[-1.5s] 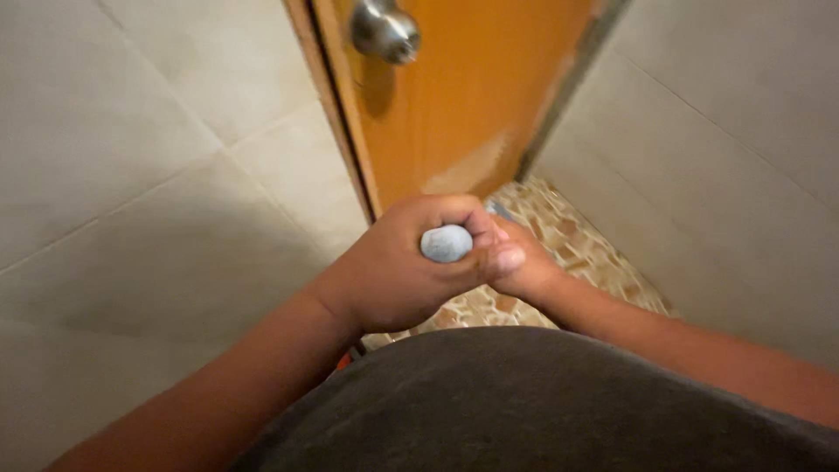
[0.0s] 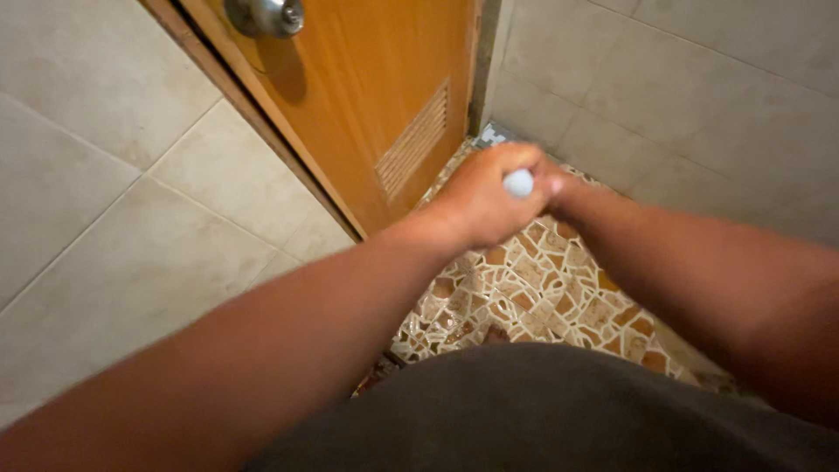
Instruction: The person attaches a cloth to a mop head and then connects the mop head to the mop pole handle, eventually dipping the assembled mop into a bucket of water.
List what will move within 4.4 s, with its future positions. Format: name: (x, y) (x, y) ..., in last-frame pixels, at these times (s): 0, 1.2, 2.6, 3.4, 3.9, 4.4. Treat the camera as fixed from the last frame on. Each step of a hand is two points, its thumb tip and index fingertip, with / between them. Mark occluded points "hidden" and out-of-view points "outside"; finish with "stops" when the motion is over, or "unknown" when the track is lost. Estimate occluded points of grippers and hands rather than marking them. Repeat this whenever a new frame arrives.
flat mop with pale blue handle: (518, 182) (458, 171) (800, 245) outside outside outside
left hand: (560, 187)/(540, 182) (489, 177)/(475, 174) (815, 263)/(770, 249) outside outside outside
right hand: (494, 186)/(489, 174) (445, 184)/(437, 164) outside outside outside outside

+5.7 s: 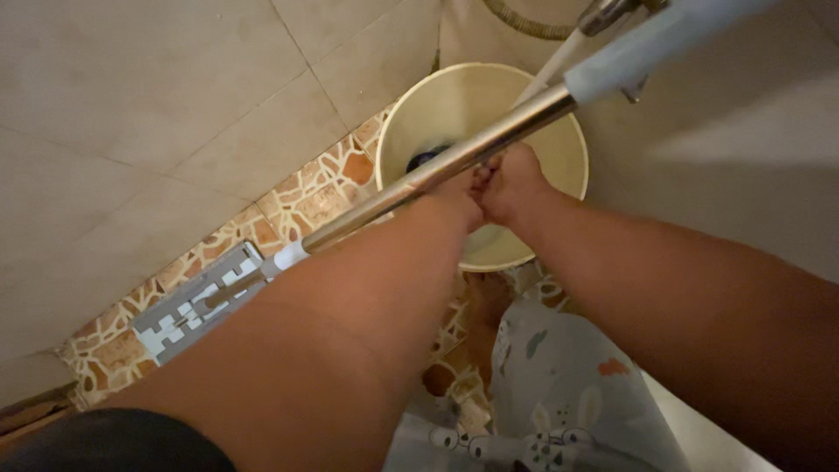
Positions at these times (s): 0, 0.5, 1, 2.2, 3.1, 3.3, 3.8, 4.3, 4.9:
flat mop with pale blue handle: (459, 160) (509, 157) (473, 158) (458, 130) (475, 166) (464, 142) (303, 124) (157, 204) outside
black plastic water dipper: (426, 157) (426, 157) (485, 121) (464, 163) (489, 195) (489, 213) (462, 223) (453, 223) (371, 166)
left hand: (476, 166)/(486, 157) (477, 154)/(486, 149) (466, 171)/(476, 168) (443, 125)/(453, 130) (422, 189)/(413, 173) (404, 170)/(382, 146) (311, 153)/(296, 154) (201, 200)/(213, 186) outside
right hand: (507, 128)/(498, 163) (465, 168)/(457, 178) (481, 164)/(475, 178) (475, 199)/(493, 210) (499, 239)/(511, 254) (499, 259)/(507, 277) (475, 265)/(490, 285) (470, 229)/(464, 234) (403, 171)/(393, 178)

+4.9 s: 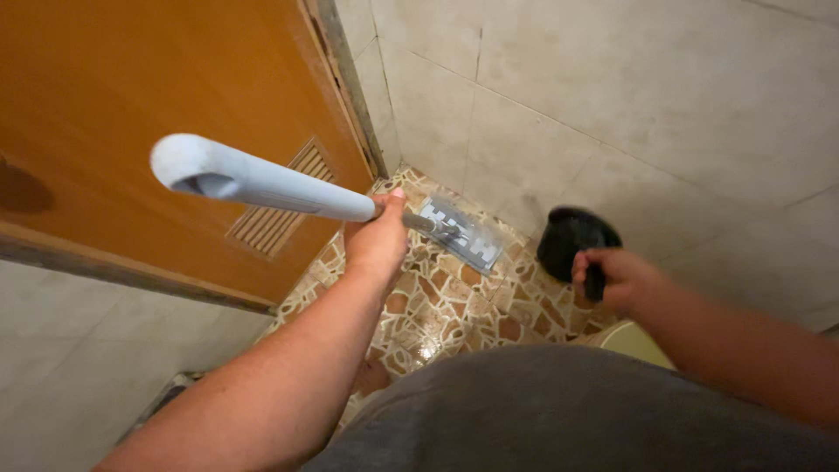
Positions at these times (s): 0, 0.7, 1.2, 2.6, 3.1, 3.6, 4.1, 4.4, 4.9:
flat mop with pale blue handle: (351, 206) (309, 219) (289, 243) (264, 275) (291, 254) (317, 230) (339, 252) (305, 265) (207, 246)
black plastic water dipper: (577, 244) (471, 179) (453, 255) (408, 312) (445, 184) (524, 306) (565, 327) (565, 327) hidden
left hand: (397, 191)/(397, 203) (349, 200)/(356, 209) (324, 222)/(330, 224) (287, 257)/(294, 257) (325, 237)/(332, 236) (352, 217)/(354, 227) (382, 239)/(372, 231) (338, 262)/(331, 236) (202, 240)/(215, 247)
right hand: (591, 254)/(584, 257) (531, 177)/(523, 184) (518, 254)/(516, 259) (465, 305)/(464, 309) (489, 202)/(489, 204) (572, 285)/(567, 285) (586, 258)/(557, 265) (376, 271)/(381, 242) (231, 261)/(234, 236)

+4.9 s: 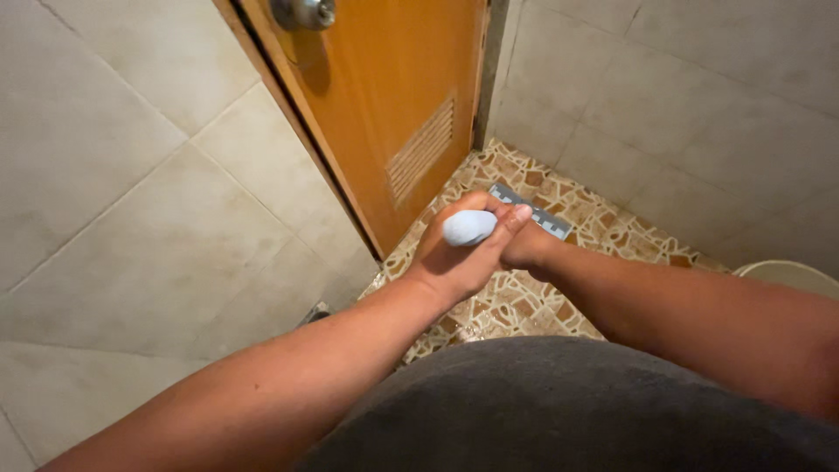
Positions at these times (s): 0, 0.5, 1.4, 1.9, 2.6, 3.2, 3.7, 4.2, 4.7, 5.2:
flat mop with pale blue handle: (471, 227) (426, 152) (439, 112) (426, 103) (448, 102) (445, 95) (334, 112) (325, 121) (403, 85) (455, 102)
left hand: (528, 217)/(512, 227) (449, 122)/(436, 137) (458, 65)/(454, 83) (455, 64)/(452, 84) (469, 56)/(458, 77) (456, 56)/(446, 72) (327, 56)/(326, 81) (317, 70)/(315, 90) (410, 50)/(400, 70) (466, 59)/(455, 74)
right hand: (464, 246)/(460, 224) (421, 190)/(414, 172) (434, 140)/(437, 130) (448, 115)/(448, 125) (442, 136)/(438, 120) (448, 143)/(447, 138) (348, 155)/(349, 163) (344, 154)/(346, 158) (403, 114)/(406, 115) (452, 108)/(447, 121)

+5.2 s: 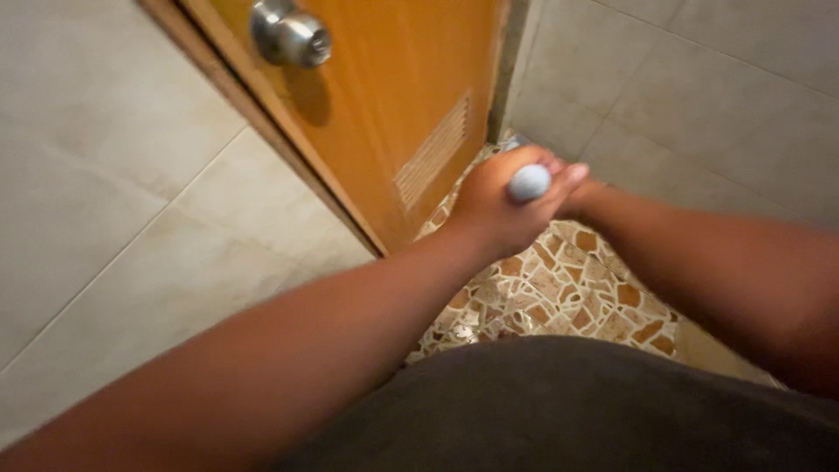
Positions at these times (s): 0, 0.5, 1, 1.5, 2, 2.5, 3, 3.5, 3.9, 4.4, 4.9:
flat mop with pale blue handle: (530, 182) (612, 216) (662, 200) (660, 203) (635, 226) (687, 211) (675, 224) (663, 231) (666, 225) (633, 239) (645, 228)
left hand: (579, 176)/(555, 181) (696, 232)/(661, 214) (756, 208)/(695, 207) (765, 211)/(715, 214) (729, 241)/(699, 227) (789, 230)/(752, 226) (776, 240)/(741, 236) (751, 241)/(719, 238) (753, 230)/(720, 231) (723, 248)/(697, 239) (721, 240)/(694, 233)
right hand: (507, 169)/(501, 180) (573, 225)/(562, 216) (600, 202)/(589, 200) (604, 235)/(595, 214) (600, 240)/(603, 212) (653, 228)/(644, 211) (641, 255)/(637, 236) (614, 240)/(609, 246) (626, 240)/(618, 227) (608, 252)/(602, 242) (609, 242)/(596, 224)

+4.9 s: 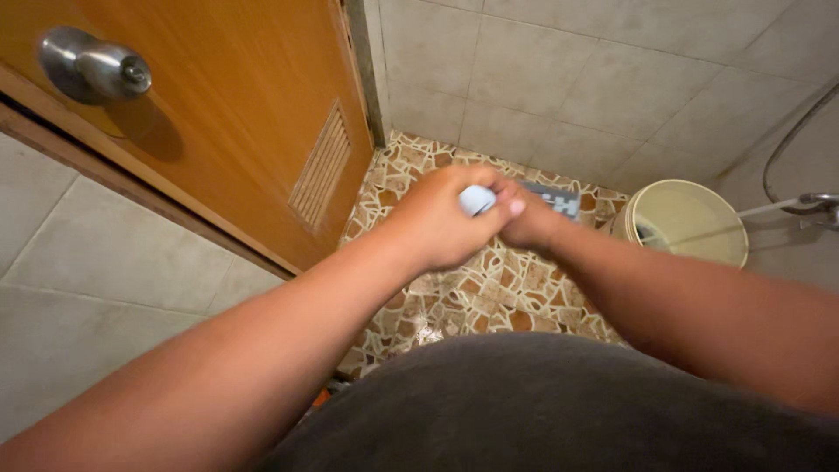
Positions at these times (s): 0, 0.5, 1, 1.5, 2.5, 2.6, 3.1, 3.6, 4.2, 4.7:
flat mop with pale blue handle: (477, 199) (459, 182) (450, 172) (396, 188) (265, 258) (261, 265) (172, 311) (264, 239) (343, 236) (328, 201)
left hand: (519, 205)/(505, 200) (493, 191)/(482, 187) (477, 184)/(465, 178) (416, 195)/(407, 185) (270, 281)/(265, 272) (268, 291)/(262, 279) (93, 366)/(104, 345) (277, 269)/(276, 252) (342, 271)/(332, 254) (348, 232)/(337, 222)
right hand: (461, 216)/(448, 199) (438, 214)/(426, 191) (445, 214)/(425, 185) (376, 220)/(367, 185) (271, 275)/(251, 257) (274, 275)/(249, 261) (188, 323)/(213, 281) (281, 246)/(261, 233) (346, 239)/(337, 236) (333, 210)/(320, 202)

